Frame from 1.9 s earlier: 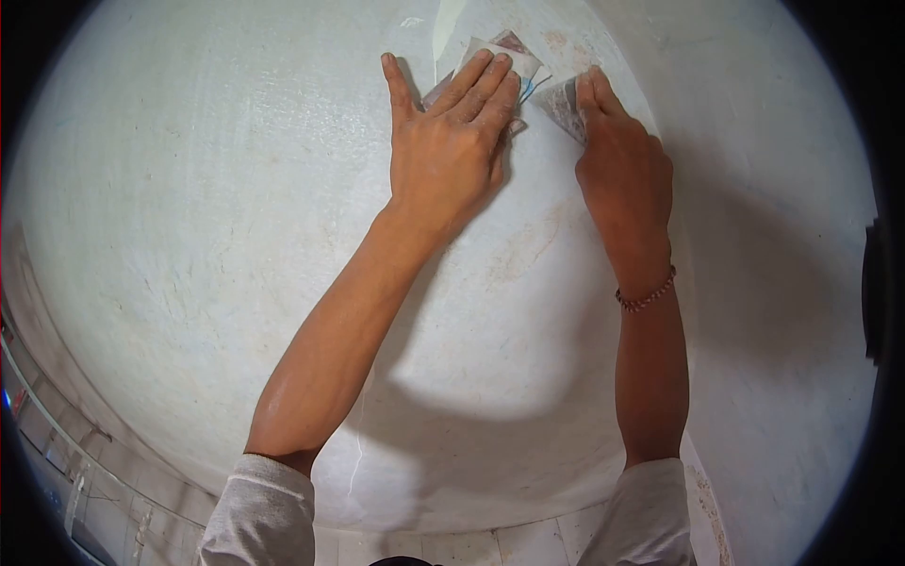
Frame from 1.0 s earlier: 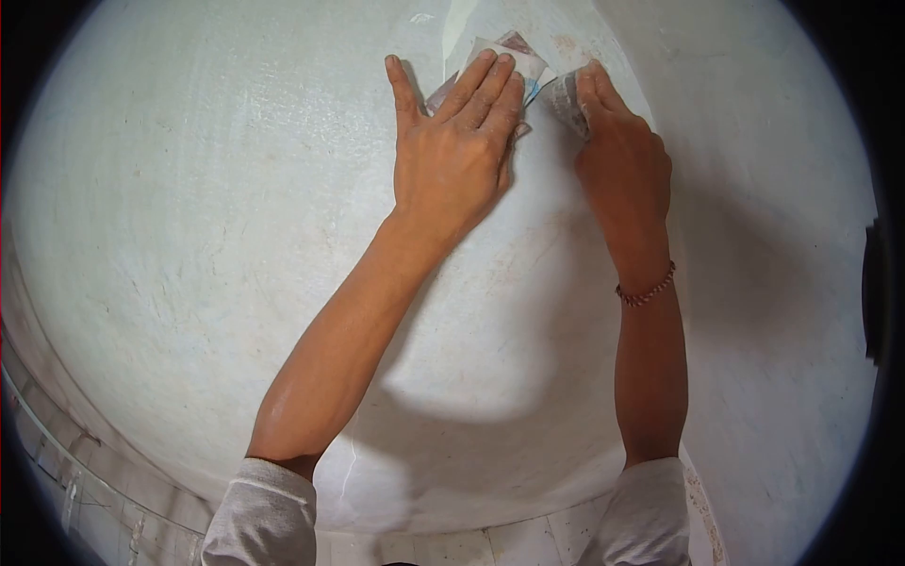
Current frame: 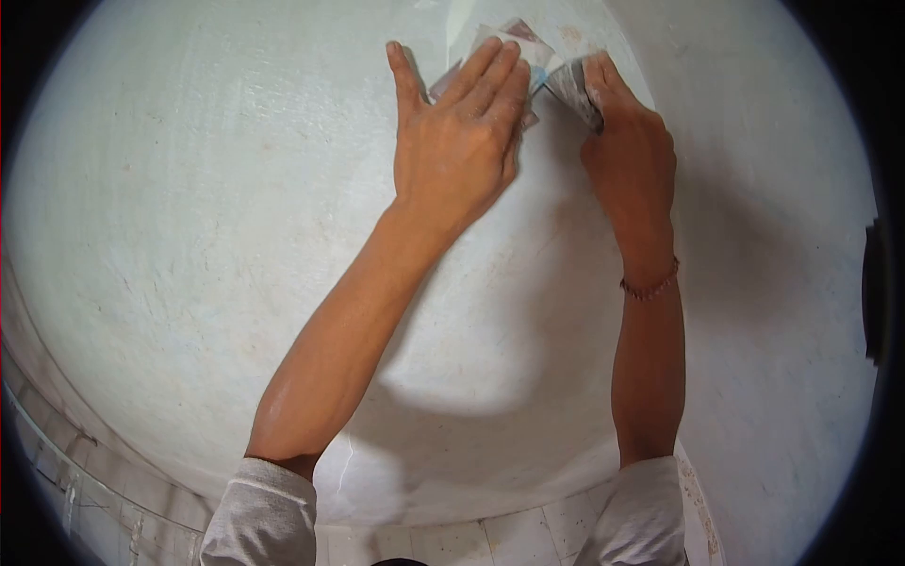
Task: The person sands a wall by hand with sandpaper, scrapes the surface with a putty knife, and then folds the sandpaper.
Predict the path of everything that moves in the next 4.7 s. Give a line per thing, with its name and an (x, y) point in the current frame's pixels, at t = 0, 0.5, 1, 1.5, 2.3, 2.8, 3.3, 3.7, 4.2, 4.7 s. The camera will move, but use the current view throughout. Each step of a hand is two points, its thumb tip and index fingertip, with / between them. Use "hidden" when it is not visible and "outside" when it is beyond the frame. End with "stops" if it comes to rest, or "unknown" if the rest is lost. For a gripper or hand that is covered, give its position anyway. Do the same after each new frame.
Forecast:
folded sandpaper with blue-printed backing: (502, 68) (503, 66) (500, 64) (507, 66) (507, 68) (539, 75) (530, 76) (523, 79) (581, 27) (589, 60)
metal putty knife: (574, 89) (581, 83) (572, 84) (579, 86) (576, 85) (604, 90) (592, 84) (656, 229) (474, 498) (505, 486)
left hand: (519, 110)/(522, 71) (521, 109)/(524, 69) (519, 109)/(519, 68) (526, 112)/(525, 70) (522, 116)/(519, 73) (553, 125)/(552, 82) (542, 125)/(541, 81) (541, 125)/(539, 83) (579, 32)/(591, 8) (587, 92)/(604, 72)
right hand: (608, 114)/(592, 65) (610, 104)/(590, 54) (609, 116)/(583, 53) (610, 116)/(588, 58) (601, 114)/(582, 53) (622, 117)/(616, 55) (610, 107)/(609, 54) (649, 252)/(672, 191) (461, 512)/(476, 483) (490, 500)/(503, 474)

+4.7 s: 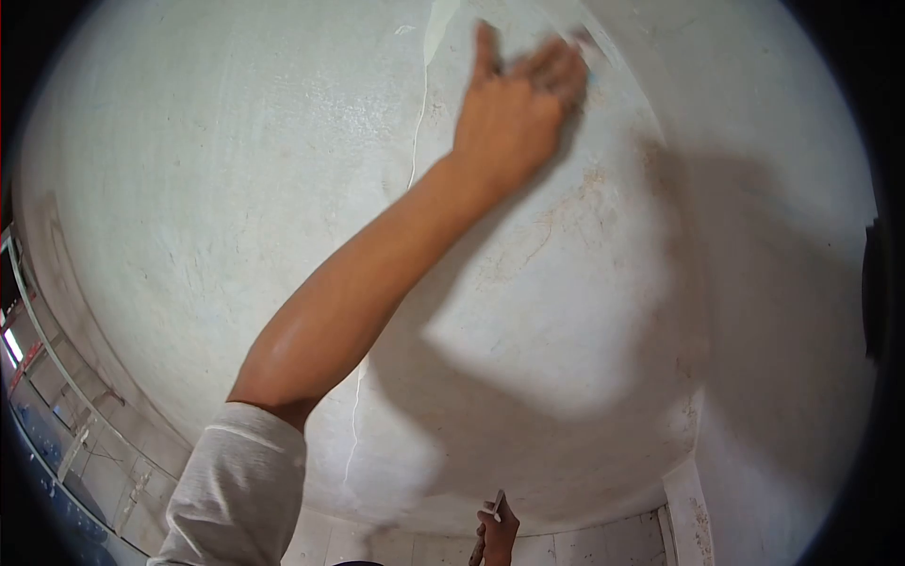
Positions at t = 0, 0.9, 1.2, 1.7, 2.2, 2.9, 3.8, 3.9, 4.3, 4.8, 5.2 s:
folded sandpaper with blue-printed backing: (560, 61) (521, 7) (547, 35) (571, 64) (585, 53) (529, 43) (559, 38) (555, 65) (548, 136) (385, 525) (364, 509)
metal putty knife: (498, 505) (501, 530) (517, 531) (517, 533) (526, 538) (503, 531) (496, 518) (498, 521) (496, 532) (455, 524) (350, 525)
left hand: (561, 93)/(579, 72) (509, 24)/(521, 8) (525, 49)/(550, 32) (573, 90)/(578, 64) (573, 56)/(574, 49) (504, 58)/(522, 32) (542, 85)/(554, 60) (540, 88)/(553, 64) (512, 166)/(551, 138) (375, 526)/(384, 525) (362, 550)/(380, 533)
right hand: (479, 516)/(499, 492) (485, 538)/(504, 514) (502, 541)/(521, 518) (504, 539)/(524, 516) (509, 547)/(528, 525) (486, 540)/(502, 517) (479, 528)/(495, 504) (481, 530)/(497, 507) (480, 542)/(496, 519) (444, 540)/(449, 513) (358, 524)/(372, 496)

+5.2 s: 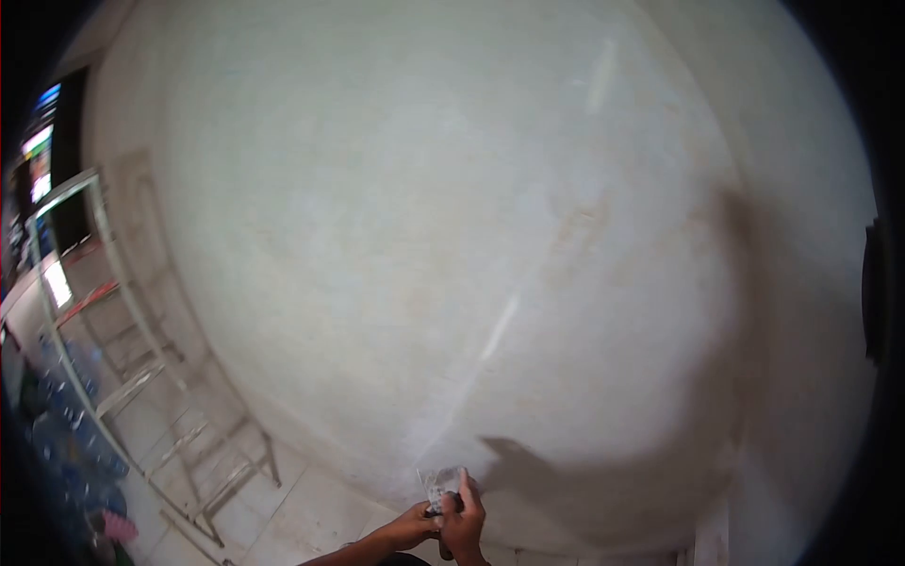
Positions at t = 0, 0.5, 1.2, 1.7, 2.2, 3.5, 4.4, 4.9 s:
folded sandpaper with blue-printed backing: (448, 483) (390, 490) (534, 413) (600, 207) (614, 185) hidden (582, 225) (581, 223)
metal putty knife: (437, 494) (361, 482) (331, 504) (319, 401) (397, 330) (454, 268) (534, 335) hidden
left hand: (440, 520)/(455, 508) (374, 506)/(384, 503) (330, 527)/(344, 520) (314, 449)/(320, 426) (391, 385)/(403, 372) (443, 307)/(441, 270) (476, 373)/(519, 340) (498, 519)/(521, 518)
right hand: (445, 494)/(465, 469) (412, 487)/(423, 467) (527, 417)/(543, 399) (563, 230)/(599, 184) (586, 173)/(621, 176) (548, 216)/(579, 188) (561, 241)/(577, 214) (561, 235)/(578, 214)

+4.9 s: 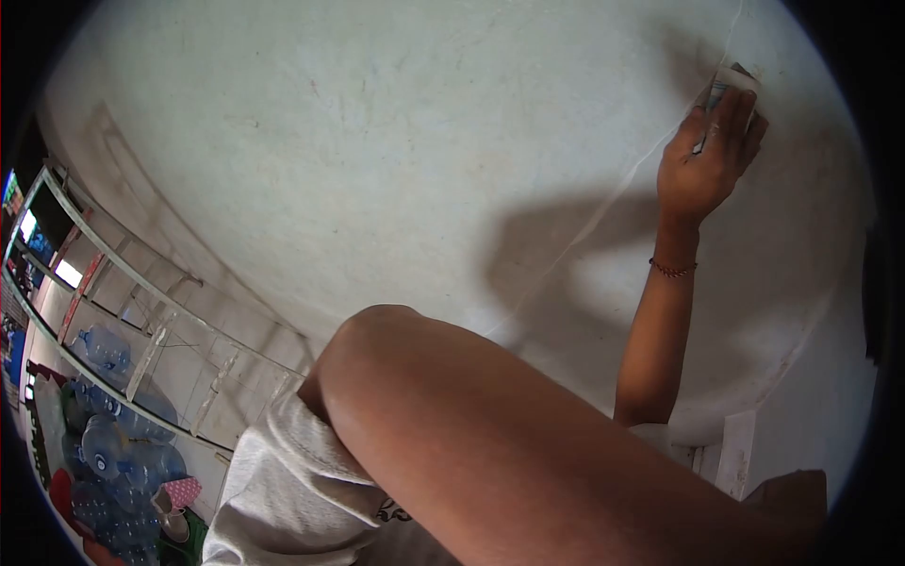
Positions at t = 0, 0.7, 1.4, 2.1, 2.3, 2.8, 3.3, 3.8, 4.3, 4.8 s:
folded sandpaper with blue-printed backing: (724, 102) (723, 106) (727, 84) (700, 129) (725, 81) (726, 85) (721, 84) (715, 109) (706, 118) (733, 88)
metal putty knife: hidden hidden (592, 99) (617, 104) (615, 115) (641, 123) (631, 124) (633, 136) (635, 143) (639, 129)
left hand: (648, 528)/(664, 516) (672, 487)/(688, 468) (547, 176)/(589, 101) (569, 175)/(607, 107) (569, 187)/(605, 119) (580, 205)/(635, 129) (574, 191)/(624, 131) (571, 205)/(628, 133) (564, 222)/(626, 149) (573, 207)/(632, 132)
right hand: (694, 108)/(724, 89) (693, 107)/(727, 84) (675, 85)/(721, 68) (666, 131)/(697, 107) (680, 100)/(715, 77) (695, 119)/(716, 80) (688, 124)/(709, 79) (688, 123)/(706, 92) (672, 130)/(692, 106) (689, 104)/(714, 86)

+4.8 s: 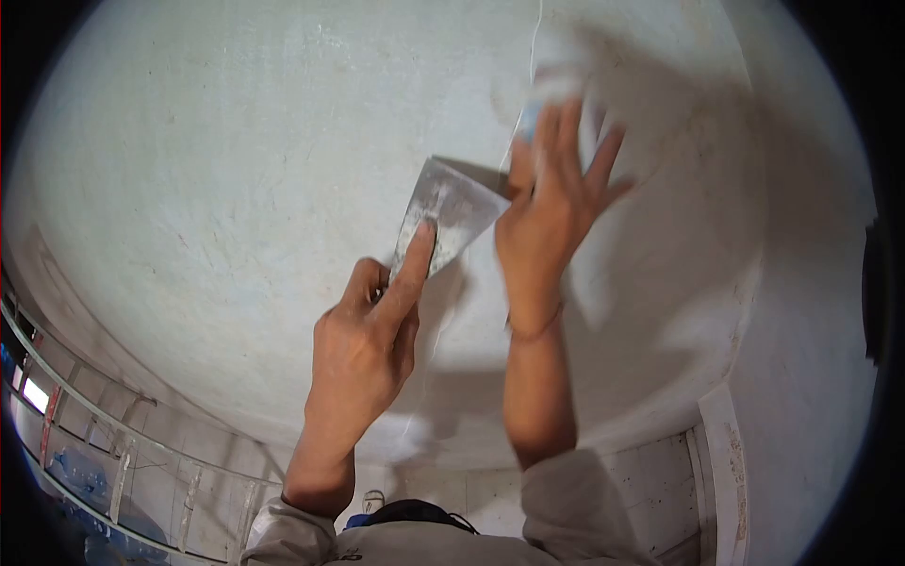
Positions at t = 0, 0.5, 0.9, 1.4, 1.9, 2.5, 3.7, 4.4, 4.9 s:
folded sandpaper with blue-printed backing: (559, 110) (591, 96) (565, 161) (558, 213) (594, 373) (533, 415) (493, 449) (494, 437) (503, 437)
metal putty knife: (445, 214) (411, 224) (462, 224) (431, 287) (465, 341) (484, 356) (448, 376) (434, 383) (434, 382)
left hand: (401, 314)/(427, 227) (375, 316)/(393, 247) (412, 313)/(440, 240) (395, 372)/(418, 304) (497, 435)/(459, 342) (540, 436)/(513, 385) (487, 442)/(478, 389) (489, 437)/(462, 384) (491, 431)/(460, 382)
right hand: (508, 155)/(534, 119) (527, 135)/(569, 103) (532, 169)/(567, 136) (520, 241)/(550, 211) (630, 387)/(612, 353) (571, 426)/(560, 400) (493, 446)/(511, 418) (513, 435)/(538, 425) (534, 424)/(535, 420)

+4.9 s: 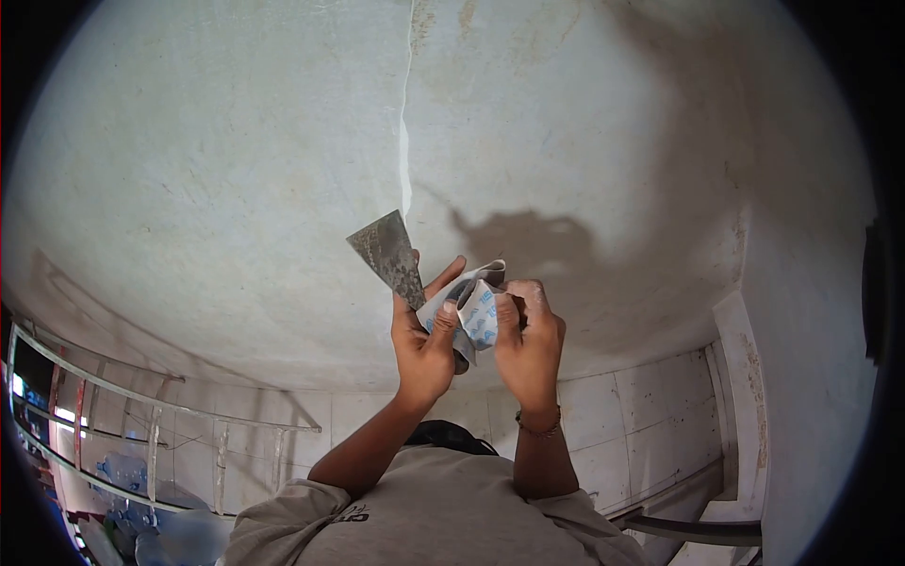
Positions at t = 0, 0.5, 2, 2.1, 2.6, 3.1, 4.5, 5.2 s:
folded sandpaper with blue-printed backing: (470, 308) (471, 312) (425, 316) (422, 319) (419, 322) (439, 305) (485, 301) (486, 313)
metal putty knife: (389, 255) (389, 259) (340, 274) (335, 278) (340, 274) (346, 270) (449, 297) (402, 263)
left hand: (452, 299)/(420, 255) (445, 310)/(420, 261) (434, 307)/(406, 297) (432, 310)/(403, 301) (438, 313)/(399, 300) (415, 312)/(407, 303) (482, 350)/(474, 304) (477, 319)/(454, 277)
right hand: (500, 292)/(504, 291) (485, 297)/(494, 295) (447, 308)/(463, 311) (445, 307)/(459, 303) (425, 307)/(439, 289) (466, 276)/(480, 290) (511, 299)/(480, 255) (501, 334)/(492, 251)

